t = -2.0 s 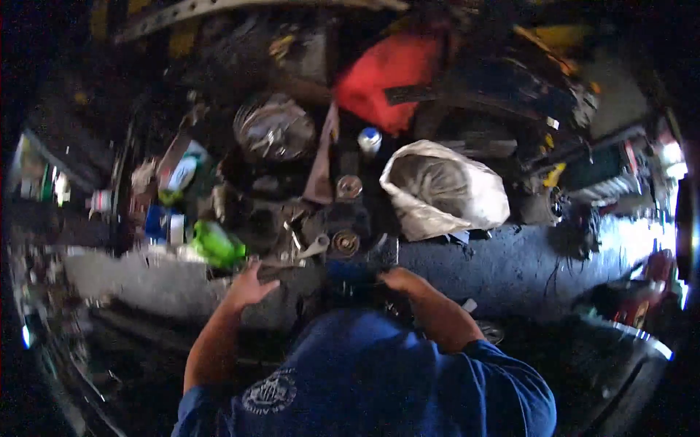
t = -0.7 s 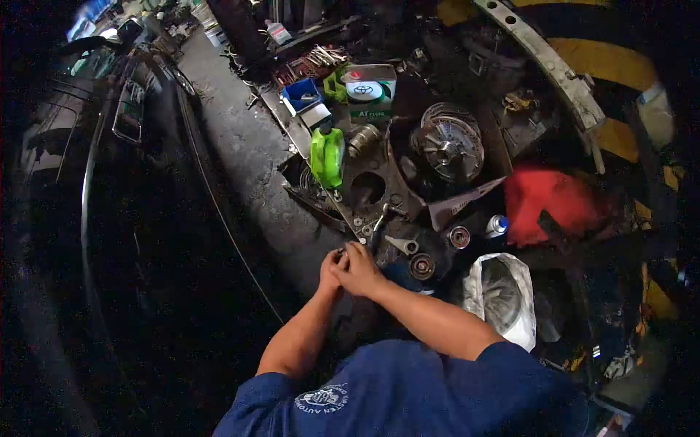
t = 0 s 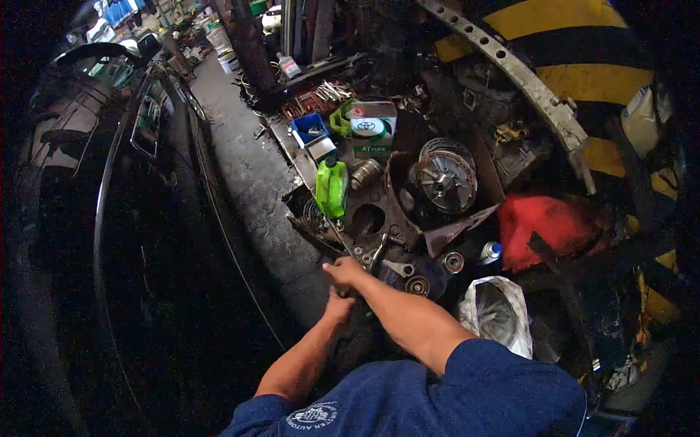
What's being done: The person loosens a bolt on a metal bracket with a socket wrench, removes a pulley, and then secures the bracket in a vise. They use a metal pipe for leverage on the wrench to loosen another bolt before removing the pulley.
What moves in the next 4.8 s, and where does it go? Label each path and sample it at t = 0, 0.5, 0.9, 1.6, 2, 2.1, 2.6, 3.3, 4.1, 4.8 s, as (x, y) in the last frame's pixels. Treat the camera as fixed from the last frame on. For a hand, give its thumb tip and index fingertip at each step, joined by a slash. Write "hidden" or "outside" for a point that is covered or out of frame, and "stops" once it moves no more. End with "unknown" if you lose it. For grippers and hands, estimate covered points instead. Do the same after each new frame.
vise handle bar: (345, 288) hidden hidden hidden hidden hidden hidden (392, 323) (421, 323) hidden
left hand: (357, 298)/(346, 280) (375, 292)/(370, 286) (374, 290)/(366, 274) (379, 300)/(374, 287) (378, 301)/(371, 287) (376, 300)/(370, 286) (383, 305)/(376, 292) (378, 317)/(367, 308) (363, 280)/(368, 270) outside
right hand: (323, 267)/(335, 270) (333, 267)/(336, 262) (334, 266)/(336, 261) (336, 271)/(338, 269) (339, 279)/(340, 275) (339, 279)/(340, 274) (343, 289)/(344, 284) (419, 349)/(415, 334) (473, 309)/(471, 301) (537, 435)/(526, 423)

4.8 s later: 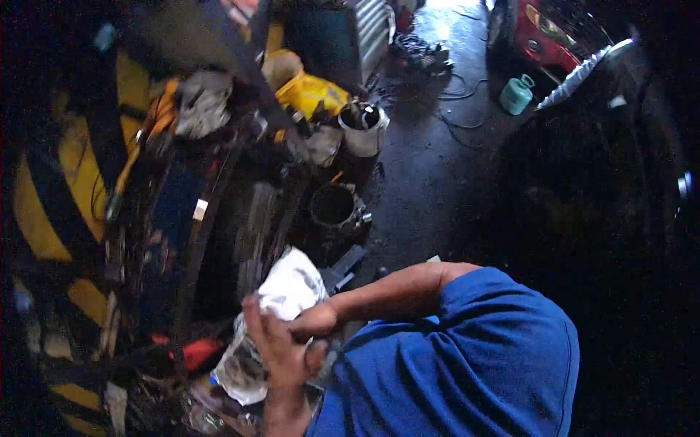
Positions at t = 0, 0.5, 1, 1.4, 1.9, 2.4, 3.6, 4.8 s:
left hand: (326, 344)/(270, 306) (344, 217)/(331, 203) (373, 105)/(362, 107) (436, 40)/(430, 37) (469, 43)/(462, 42) (558, 66)/(555, 66) (650, 160)/(647, 159) (673, 172)/(674, 169)
right hand: (286, 335)/(288, 347) (418, 143)/(409, 153) (468, 116)/(473, 129) (494, 90)/(498, 101) (542, 79)/(542, 86) (596, 117)/(588, 118) (658, 187)/(656, 184) (678, 187)/(678, 188)

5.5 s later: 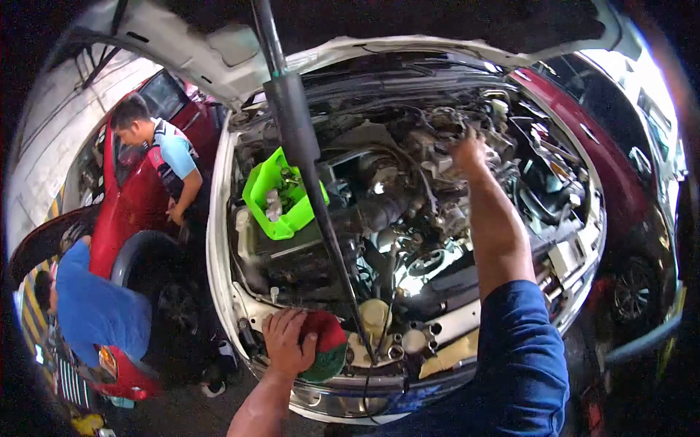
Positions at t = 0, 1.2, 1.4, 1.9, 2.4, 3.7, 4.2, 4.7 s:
metal pipe: hidden (577, 148) (627, 245) outside outside (88, 412) (88, 408) (104, 401)
left hand: (314, 333)/(304, 316) (272, 364)/(254, 337) (243, 432)/(231, 407) outside outside (94, 424)/(92, 417) (95, 434)/(98, 436) unknown
right hand: (449, 146)/(469, 127) (593, 182)/(599, 177) (631, 281)/(639, 279) outside (119, 435)/(118, 425) (87, 415)/(88, 413) (88, 413)/(90, 411) (104, 403)/(106, 405)

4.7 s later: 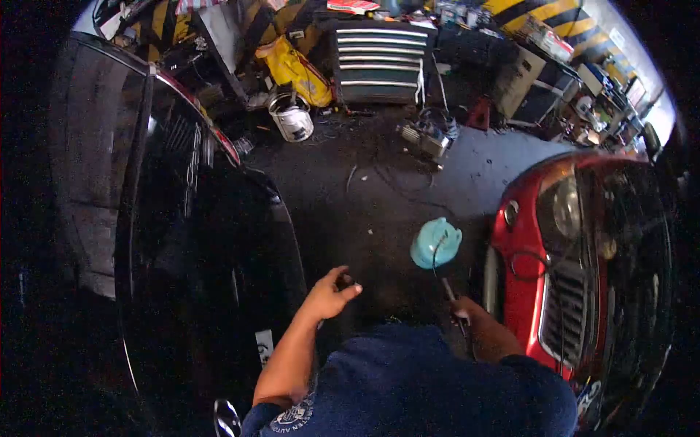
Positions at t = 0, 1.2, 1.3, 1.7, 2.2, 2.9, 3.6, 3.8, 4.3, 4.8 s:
metal pipe: (456, 308) (324, 93) (308, 93) (253, 97) (151, 128) (126, 134) (120, 127) (121, 125) (126, 123) (126, 121)
ratchet socket wrench: hidden hidden hidden hidden hidden (110, 146) (115, 151) (118, 151) (100, 147) (102, 131)
left hand: (360, 290)/(345, 269) (252, 83)/(247, 91) (241, 83)/(236, 91) (192, 117)/(188, 128) (146, 140)/(147, 150) (114, 161)/(114, 167) (120, 153)/(120, 156) (122, 155)/(124, 155) (104, 149)/(104, 150) (104, 137)/(106, 138)
right hand: (448, 304)/(444, 303) (329, 95)/(334, 97) (321, 93)/(327, 95) (254, 97)/(259, 97) (156, 123)/(157, 126) (129, 131)/(130, 132) (117, 129)/(120, 127) (116, 129)/(119, 126) (123, 125)/(125, 123) (127, 121)/(128, 120)

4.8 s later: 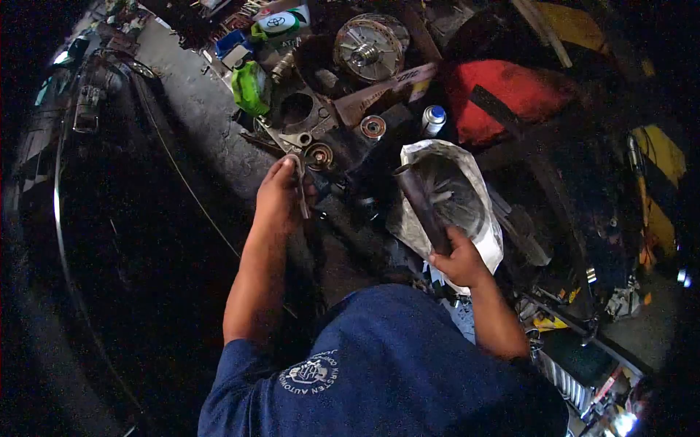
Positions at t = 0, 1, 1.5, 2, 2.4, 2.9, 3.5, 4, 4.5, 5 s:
metal pipe: (424, 214) (426, 247) (386, 248) (365, 216) (370, 229) (383, 242) (384, 241) (387, 234) (387, 235) (424, 146)
ratchet socket wrench: (302, 197) (344, 189) (328, 181) (322, 171) (321, 175) (330, 182) (327, 183) (331, 179) (334, 180) (347, 141)
left hand: (290, 158)/(297, 155) (311, 143)/(325, 145) (307, 140)/(319, 145) (316, 144)/(313, 140) (319, 146)/(328, 138) (322, 142)/(333, 138) (316, 142)/(327, 141) (319, 137)/(327, 140) (316, 139)/(324, 143) (313, 141)/(318, 135)
right hand: (433, 255)/(436, 233) (444, 280)/(442, 256) (403, 290)/(400, 262) (374, 257)/(388, 230) (384, 279)/(403, 253) (416, 296)/(420, 290) (436, 291)/(445, 280) (451, 279)/(459, 272) (457, 273)/(462, 267) (494, 129)/(499, 128)

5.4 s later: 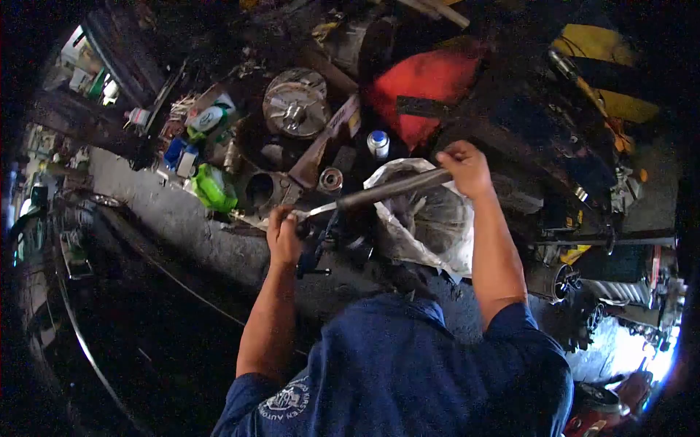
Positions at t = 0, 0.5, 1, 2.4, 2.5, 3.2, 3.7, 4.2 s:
metal pipe: (396, 188) (471, 166) (398, 191) hidden hidden hidden hidden hidden
ratchet socket wrench: (322, 209) (319, 193) (323, 205) (259, 277) (259, 272) (296, 223) stops
left hand: (292, 216)/(293, 207) (282, 212)/(284, 207) (280, 216)/(282, 209) (233, 264)/(238, 259) (234, 261)/(239, 256) (290, 234)/(286, 205) (293, 236)/(286, 206) (298, 235)/(279, 204)
right hand: (438, 158)/(444, 157) (508, 164)/(509, 165) (424, 242)/(424, 217) (305, 233)/(304, 223) (289, 248)/(288, 236) (305, 230)/(296, 210) (303, 238)/(302, 221) (293, 224)/(313, 221)

